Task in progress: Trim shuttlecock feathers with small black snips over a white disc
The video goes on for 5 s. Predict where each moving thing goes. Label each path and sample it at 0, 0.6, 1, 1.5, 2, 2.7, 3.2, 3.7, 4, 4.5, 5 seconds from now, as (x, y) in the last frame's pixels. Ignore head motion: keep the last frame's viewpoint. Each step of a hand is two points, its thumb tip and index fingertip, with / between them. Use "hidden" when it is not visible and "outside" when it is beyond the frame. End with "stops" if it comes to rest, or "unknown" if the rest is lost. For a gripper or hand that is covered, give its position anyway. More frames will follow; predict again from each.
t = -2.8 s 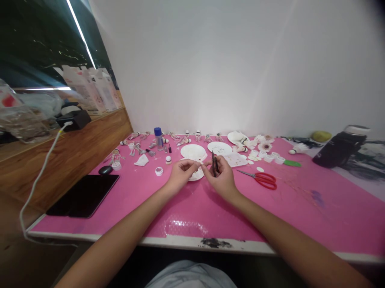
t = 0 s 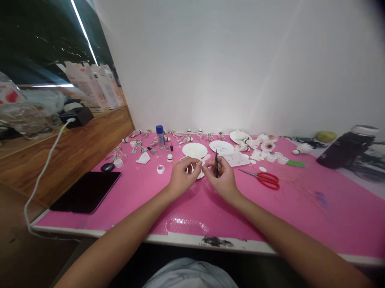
small black snips: (217, 163) (216, 163) (216, 163) (215, 164) (217, 163) (217, 163) (216, 165) (216, 165) (216, 165) (215, 164) (207, 162)
white shuttlecock feather: (203, 162) (203, 162) (203, 163) (203, 164) (204, 163) (204, 163) (204, 164) (204, 165) (204, 165) (201, 162) (195, 156)
left hand: (201, 163)/(203, 166) (201, 163)/(201, 166) (201, 164)/(202, 166) (202, 164)/(202, 167) (205, 164)/(203, 167) (207, 166)/(202, 166) (206, 165)/(202, 167) (204, 168)/(202, 167) (204, 169)/(202, 169) (204, 163)/(201, 164) (195, 156)/(194, 157)
right hand: (203, 166)/(211, 165) (202, 167)/(210, 166) (201, 168)/(209, 167) (200, 169)/(210, 167) (202, 168)/(213, 167) (202, 169)/(211, 167) (202, 169)/(210, 166) (202, 169)/(210, 166) (201, 170)/(209, 167) (203, 167)/(208, 164) (206, 169)/(204, 157)

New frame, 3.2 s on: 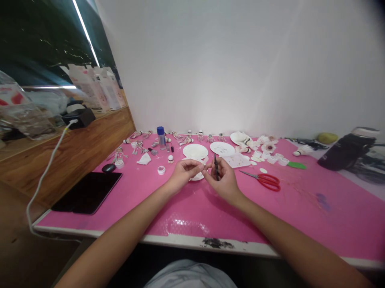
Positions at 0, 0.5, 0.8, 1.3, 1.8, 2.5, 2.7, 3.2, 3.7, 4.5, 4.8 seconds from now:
small black snips: (217, 166) (216, 167) (216, 167) (215, 165) (207, 163) stops
white shuttlecock feather: (205, 165) (204, 166) (204, 166) (202, 163) (196, 157) (198, 159) stops
left hand: (206, 166)/(203, 169) (205, 169)/(203, 168) (205, 170)/(203, 170) (204, 165)/(202, 165) (196, 157)/(195, 158) (197, 159)/(198, 159) stops
right hand: (203, 170)/(211, 168) (202, 170)/(210, 168) (202, 171)/(209, 168) (204, 169)/(208, 165) (207, 171)/(204, 158) stops

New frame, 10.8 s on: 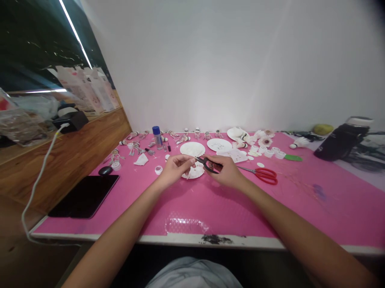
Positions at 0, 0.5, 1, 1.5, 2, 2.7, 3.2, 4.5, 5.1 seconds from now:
small black snips: (205, 162) (205, 163) (204, 163) (204, 164) (203, 164) (203, 164) (203, 164) (212, 161) (214, 159)
right hand: (205, 169)/(200, 157) (205, 169)/(199, 157) (205, 169)/(199, 157) (202, 169)/(199, 159) (200, 170)/(199, 164) (200, 171)/(198, 165) (200, 172)/(195, 169) (199, 169)/(206, 167) (201, 167)/(209, 165)

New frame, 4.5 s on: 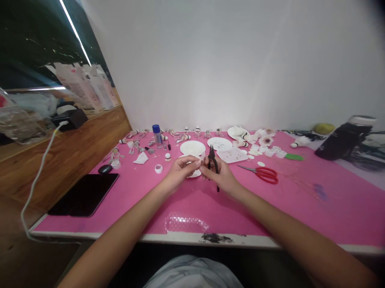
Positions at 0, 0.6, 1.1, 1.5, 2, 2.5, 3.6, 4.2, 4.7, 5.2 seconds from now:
small black snips: (213, 160) (215, 158) (213, 162) (215, 160) (216, 159) (215, 161) (210, 159) (204, 162) stops
white shuttlecock feather: (201, 160) (201, 161) (202, 163) (200, 162) (200, 163) (201, 164) (191, 150) (194, 155) stops
left hand: (201, 162)/(201, 164) (200, 161)/(199, 163) (203, 166)/(204, 167) (201, 165)/(199, 169) (200, 164)/(198, 169) (201, 166)/(199, 170) (194, 155)/(191, 157) (194, 157)/(192, 157) (194, 158)/(193, 158) (194, 159)/(193, 159)
right hand: (199, 167)/(206, 166) (201, 166)/(209, 164) (199, 172)/(208, 168) (200, 171)/(210, 167) (200, 171)/(210, 166) (199, 175)/(210, 168) (202, 164)/(202, 160) (203, 168)/(199, 156) stops

